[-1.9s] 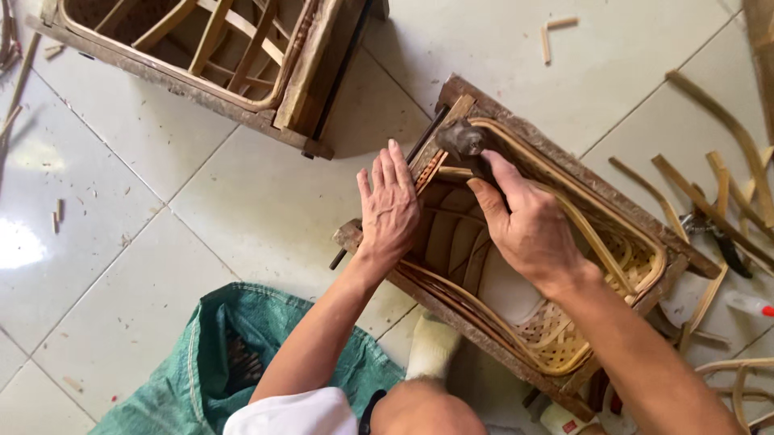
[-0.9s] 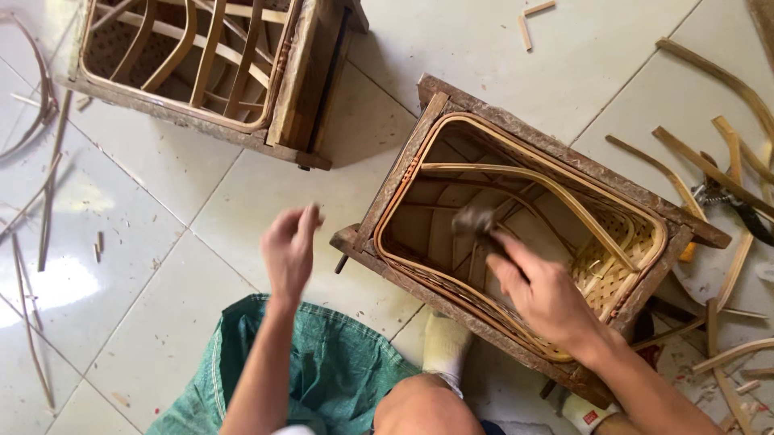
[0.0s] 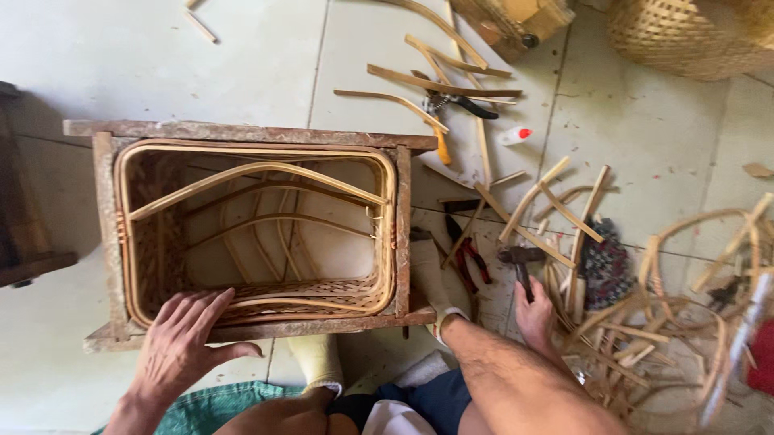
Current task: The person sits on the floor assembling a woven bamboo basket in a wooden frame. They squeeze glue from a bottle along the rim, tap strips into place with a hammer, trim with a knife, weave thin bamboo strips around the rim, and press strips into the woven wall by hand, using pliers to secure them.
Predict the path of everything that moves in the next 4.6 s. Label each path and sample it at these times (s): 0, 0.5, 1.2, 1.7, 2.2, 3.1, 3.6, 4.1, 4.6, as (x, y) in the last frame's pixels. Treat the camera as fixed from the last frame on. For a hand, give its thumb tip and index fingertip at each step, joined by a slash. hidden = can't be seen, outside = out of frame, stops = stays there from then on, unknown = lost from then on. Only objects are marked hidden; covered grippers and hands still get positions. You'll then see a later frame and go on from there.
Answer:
woven bamboo basket in wooden frame: (256, 232) (287, 221) (304, 207) (300, 196) (297, 191) (298, 201) (296, 203) (305, 203) (293, 217)
dark hammer: (522, 266) (498, 271) stops
red-handled pliers: (464, 251) (466, 250) (504, 240) (198, 279) (178, 288) (306, 227) (212, 234) (204, 242) (279, 220)
left hand: (248, 343)/(225, 290) (199, 322)/(215, 334) (200, 301)/(217, 317) (208, 291)/(216, 310) (217, 283)/(224, 308) (186, 230)/(160, 232) (185, 251)/(104, 234) (195, 251)/(146, 238) (178, 269)/(151, 261)
right hand: (517, 280)/(529, 270) (467, 261)/(483, 254) (515, 274)/(502, 263) (268, 276)/(266, 261) (244, 282)/(258, 261) (348, 262)/(336, 243) (251, 256)/(254, 241) (245, 259)/(269, 249) (315, 247)/(310, 232)

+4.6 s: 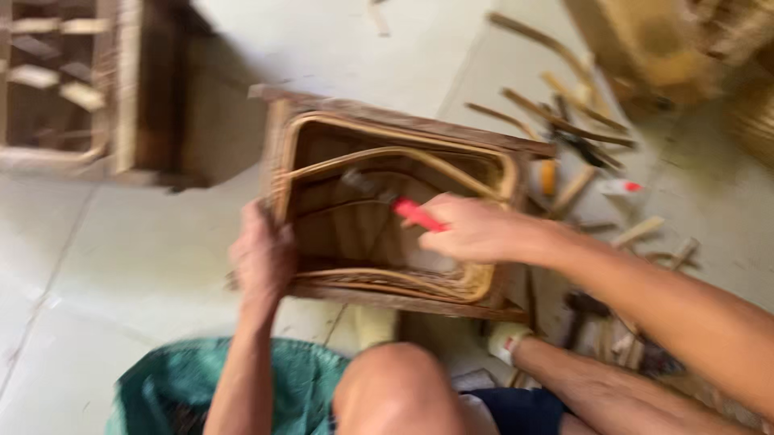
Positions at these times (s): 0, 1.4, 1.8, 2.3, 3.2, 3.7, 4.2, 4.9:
woven bamboo basket in wooden frame: (397, 208) (356, 222) (368, 220) (342, 232) (359, 213) (358, 188) (362, 195) (357, 174)
red-handled pliers: (402, 207) (578, 257) (543, 227) (515, 212) (535, 189) stops
curved bamboo strip: hidden hidden hidden hidden (634, 46) (397, 120) (364, 208) (375, 197)
left hand: (286, 226)/(267, 213) (427, 144)/(398, 118) (403, 112)/(405, 98) (395, 133)/(387, 121) (264, 269)/(232, 264) (255, 230)/(222, 222) (259, 245)/(223, 234) (254, 238)/(228, 216)
right hand: (433, 239)/(423, 225) (579, 278)/(553, 269) (539, 251)/(539, 237) (509, 237)/(523, 221) (619, 47)/(629, 16) (354, 134)/(321, 106) (266, 217)/(239, 206) (278, 217)/(260, 212)

